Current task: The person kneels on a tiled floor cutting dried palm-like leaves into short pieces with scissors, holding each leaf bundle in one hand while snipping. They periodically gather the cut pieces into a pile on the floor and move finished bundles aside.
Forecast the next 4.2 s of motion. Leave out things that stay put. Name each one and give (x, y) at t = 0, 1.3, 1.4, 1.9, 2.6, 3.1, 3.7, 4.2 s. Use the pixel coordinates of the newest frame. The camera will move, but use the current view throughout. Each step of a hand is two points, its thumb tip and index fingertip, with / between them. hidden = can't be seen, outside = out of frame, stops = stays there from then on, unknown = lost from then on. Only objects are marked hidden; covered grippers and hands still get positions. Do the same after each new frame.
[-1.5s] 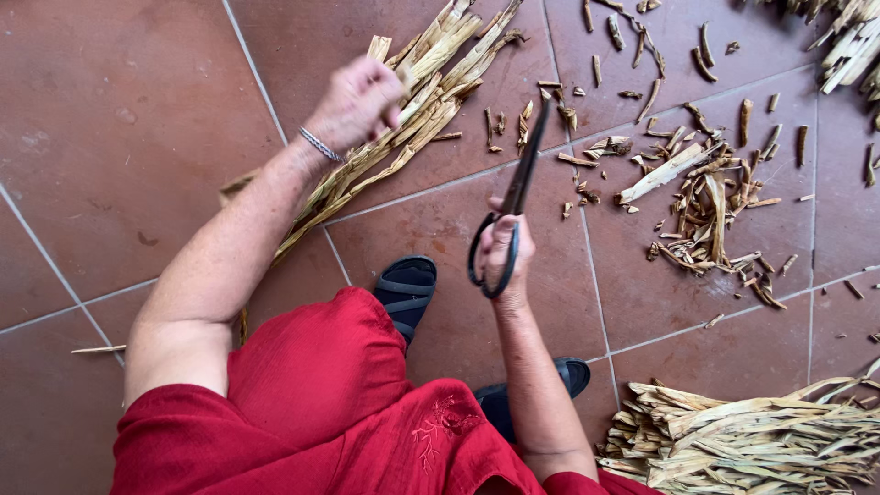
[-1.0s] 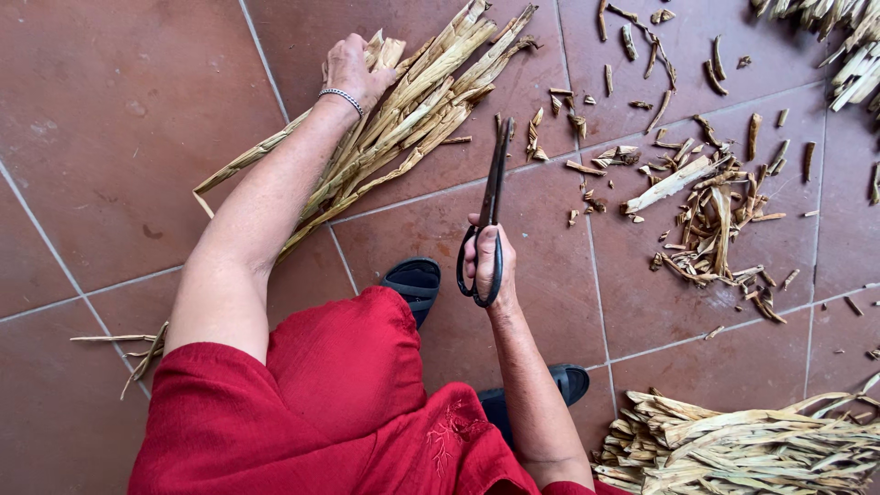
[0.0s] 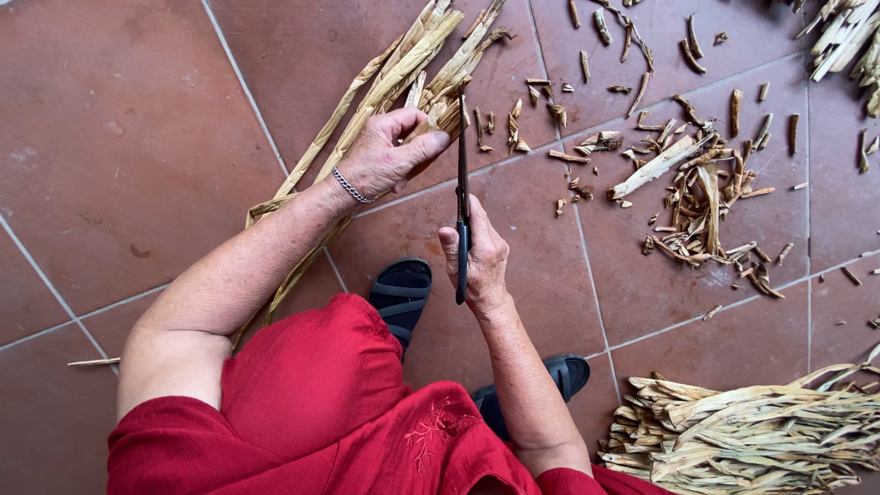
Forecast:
black metal scissors: (463, 201) (457, 204) (459, 204) (456, 205) (451, 211) (498, 201) (480, 199) (458, 185)
bundle of long dried leaves: (344, 201) (349, 206) (349, 206) (348, 207) (347, 213) (337, 207) (320, 188) (326, 201)
left hand: (439, 139)/(429, 151) (438, 136)/(437, 139) (438, 137)/(439, 141) (436, 133)/(438, 133) (432, 136)/(433, 135) (417, 94)/(421, 90) (373, 67)/(366, 53) (402, 113)/(403, 115)
right hand: (440, 227)/(468, 191) (428, 243)/(472, 187) (430, 244)/(473, 190) (432, 244)/(474, 193) (429, 242)/(460, 203) (483, 222)/(481, 200) (469, 220)/(472, 198) (457, 212)/(460, 179)

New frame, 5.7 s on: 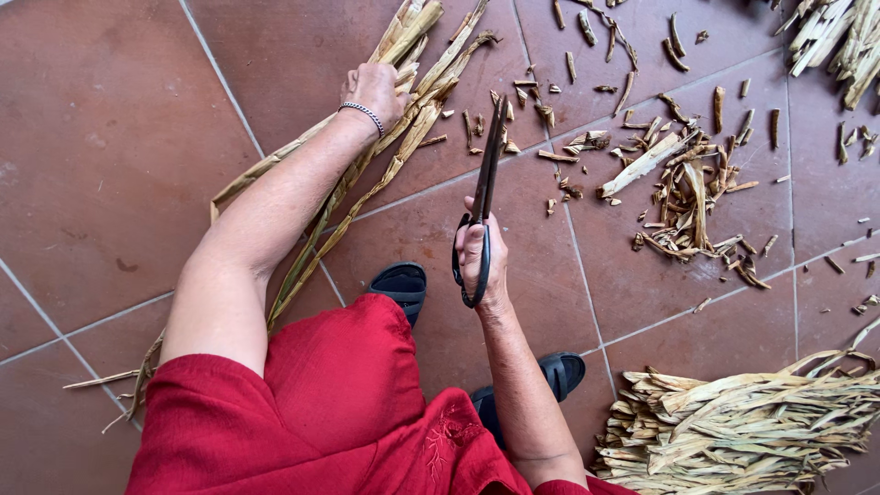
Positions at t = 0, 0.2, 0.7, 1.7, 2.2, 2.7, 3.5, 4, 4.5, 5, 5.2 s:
black metal scissors: (483, 203) (469, 202) (453, 198) (458, 198) (498, 201) (484, 209) (468, 203) (468, 203) (474, 202) (494, 196) (529, 189)
bundle of long dried leaves: (333, 186) (334, 190) (343, 210) (356, 212) (322, 191) (339, 175) (351, 210) (353, 212) (355, 223) (353, 231) (325, 205)
left hand: (412, 99)/(397, 87) (423, 89)/(421, 63) (431, 122)/(428, 111) (442, 128)/(439, 125) (416, 83)/(404, 58) (450, 96)/(453, 73) (454, 127)/(456, 119) (457, 141)/(459, 134) (465, 137)/(466, 135) (461, 165)/(468, 154) (434, 111)/(419, 89)
right hand: (475, 229)/(470, 201) (459, 224)/(467, 195) (435, 226)/(462, 185) (436, 224)/(457, 196) (492, 216)/(480, 200) (472, 227)/(474, 210) (450, 226)/(470, 198) (452, 227)/(464, 203) (454, 231)/(480, 195) (483, 214)/(475, 194) (530, 207)/(510, 185)

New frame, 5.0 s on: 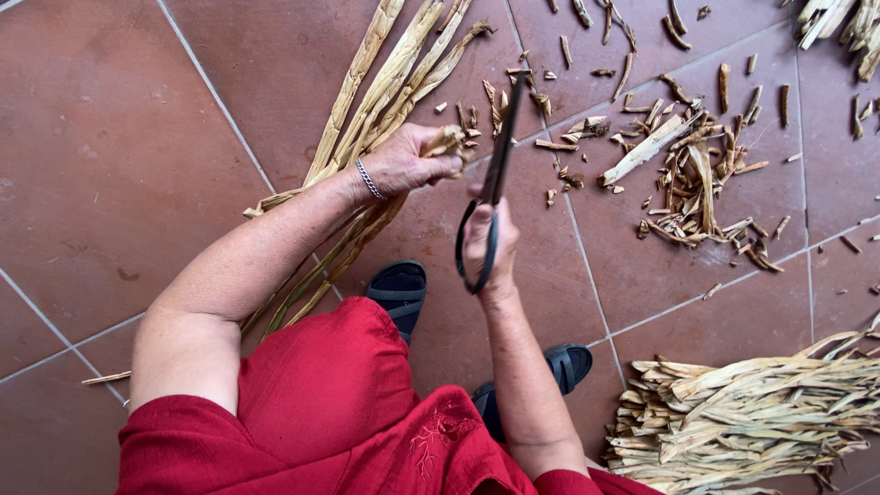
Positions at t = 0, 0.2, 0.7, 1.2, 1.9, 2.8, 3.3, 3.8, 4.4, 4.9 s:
black metal scissors: (492, 190) (528, 182) (489, 192) (494, 176) (466, 193) (523, 188) (505, 195) (503, 176) (543, 138) (469, 170)
bundle of long dried leaves: (351, 231) (323, 206) (315, 201) (323, 210) (343, 217) (326, 194) (312, 172) (325, 183) (345, 233) (353, 219)
left hand: (457, 160)/(464, 148) (427, 105)/(412, 84) (424, 84)/(423, 79) (422, 140)/(427, 130) (456, 121)/(459, 119) (411, 80)/(407, 77) (388, 39)/(387, 19) (414, 92)/(411, 82) (456, 166)/(459, 139) (436, 106)/(434, 100)
right hand: (481, 209)/(473, 188) (528, 200)/(508, 178) (487, 205)/(476, 194) (494, 201)/(484, 170) (452, 214)/(458, 194) (538, 203)/(506, 176) (489, 209)/(487, 198) (481, 195)/(482, 180) (487, 163)/(513, 131) (454, 199)/(469, 162)

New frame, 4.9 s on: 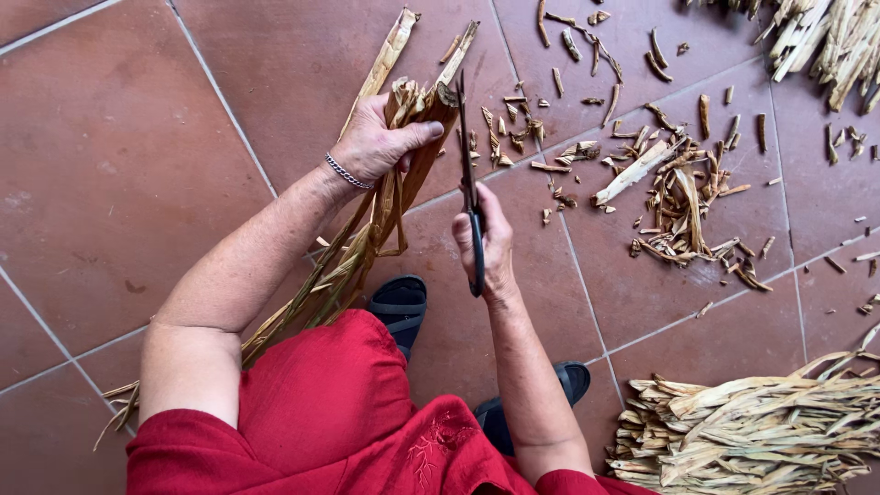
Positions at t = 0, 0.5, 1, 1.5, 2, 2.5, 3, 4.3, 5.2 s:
black metal scissors: (469, 188) (461, 205) (461, 203) (458, 205) (486, 199) (479, 211) (473, 211) (494, 191) (461, 208)
bundle of long dried leaves: (357, 234) (360, 235) (352, 235) (353, 237) (346, 230) (322, 214) (319, 200) (320, 234) (317, 230)
left hand: (438, 128)/(436, 122) (434, 129)/(430, 127) (436, 135)/(431, 136) (443, 143)/(433, 147) (418, 114)/(414, 112) (400, 58)/(379, 45) (393, 50)/(384, 42) (422, 118)/(421, 105) (406, 130)/(401, 116)
right hand: (455, 215)/(469, 181) (442, 225)/(463, 196) (445, 230)/(464, 194) (443, 230)/(456, 197) (482, 213)/(465, 203) (477, 220)/(461, 217) (467, 226)/(458, 215) (484, 202)/(472, 194) (455, 218)/(452, 210)

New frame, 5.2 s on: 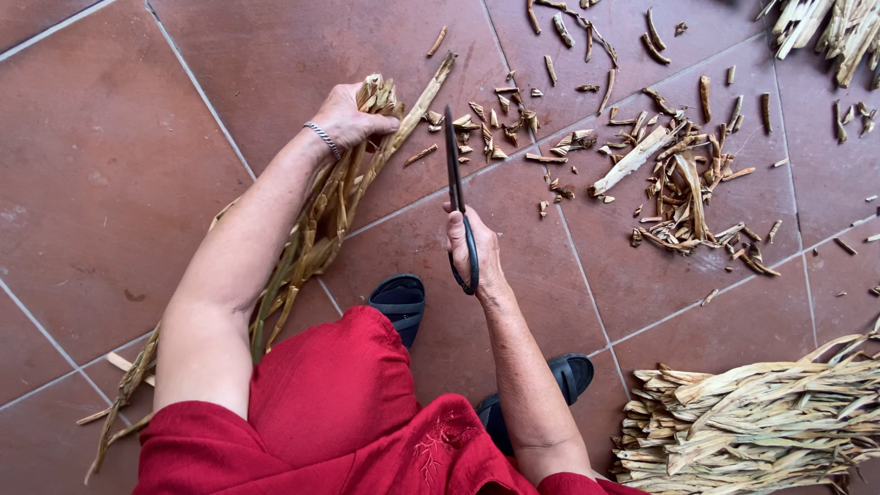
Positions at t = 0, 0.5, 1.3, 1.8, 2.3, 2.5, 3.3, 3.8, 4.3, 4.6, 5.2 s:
black metal scissors: (458, 203) (440, 202) (435, 204) (488, 188) (473, 200) (477, 189) (457, 198) (473, 188) (464, 177) (474, 186) (474, 186)
bundle of long dried leaves: (314, 231) (323, 242) (328, 245) (321, 241) (321, 240) (316, 238) (334, 242) (326, 221) (309, 203) (362, 199) (414, 144)
left hand: (399, 125)/(394, 111) (412, 135)/(409, 125) (416, 141)/(415, 131) (407, 132)/(398, 119) (416, 136)/(410, 131) (408, 152)/(403, 145) (439, 139)/(438, 124) (404, 120)/(398, 111) (379, 98)/(365, 93) (418, 118)/(408, 112) (425, 179)/(432, 130)
right hand: (451, 214)/(449, 205) (433, 217)/(436, 196) (429, 223)/(432, 202) (494, 194)/(465, 192) (475, 205)/(458, 201) (484, 203)/(464, 186) (444, 213)/(452, 197) (451, 201)/(479, 183) (440, 208)/(475, 173) (357, 239)/(389, 135) (446, 59)/(441, 56)

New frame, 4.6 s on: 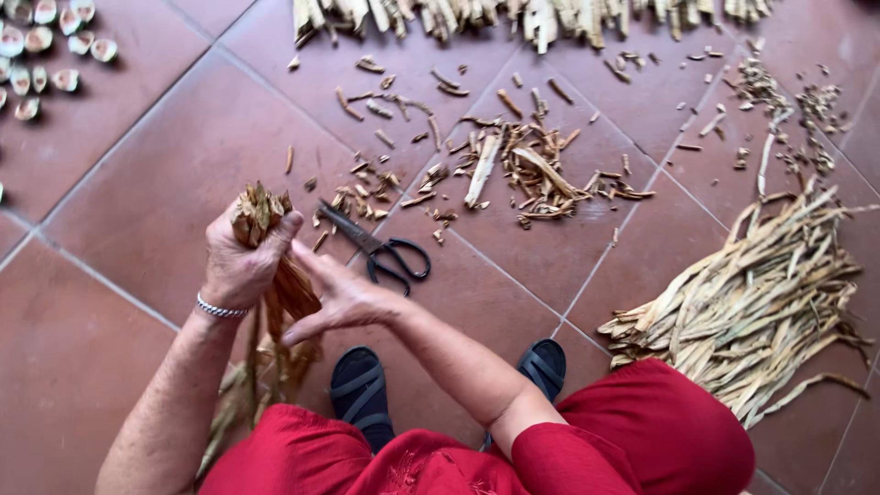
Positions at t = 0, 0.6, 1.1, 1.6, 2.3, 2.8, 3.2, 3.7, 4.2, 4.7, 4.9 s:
bundle of long dried leaves: (279, 302) (307, 240) (474, 57) (419, 104) (372, 152) (363, 165) (351, 171) (353, 187) (355, 190) (356, 184) (365, 185)
left hand: (294, 219)/(286, 218) (332, 262)/(323, 223) (290, 213)/(281, 207) (202, 239)/(128, 177) (312, 182)/(298, 166) (263, 191)/(264, 182) (257, 209)/(266, 185) (298, 203)/(322, 195) (332, 235)/(326, 223) (297, 230)/(304, 230) (226, 245)/(259, 241)
right hand: (294, 339)/(286, 243) (292, 169)/(290, 168) outside (539, 19)/(510, 28) (507, 88)/(492, 97) (501, 105)/(484, 112) (495, 111)/(475, 119) (490, 117)/(467, 127) (493, 117)/(469, 127) (503, 109)/(478, 116) (496, 109)/(476, 120)

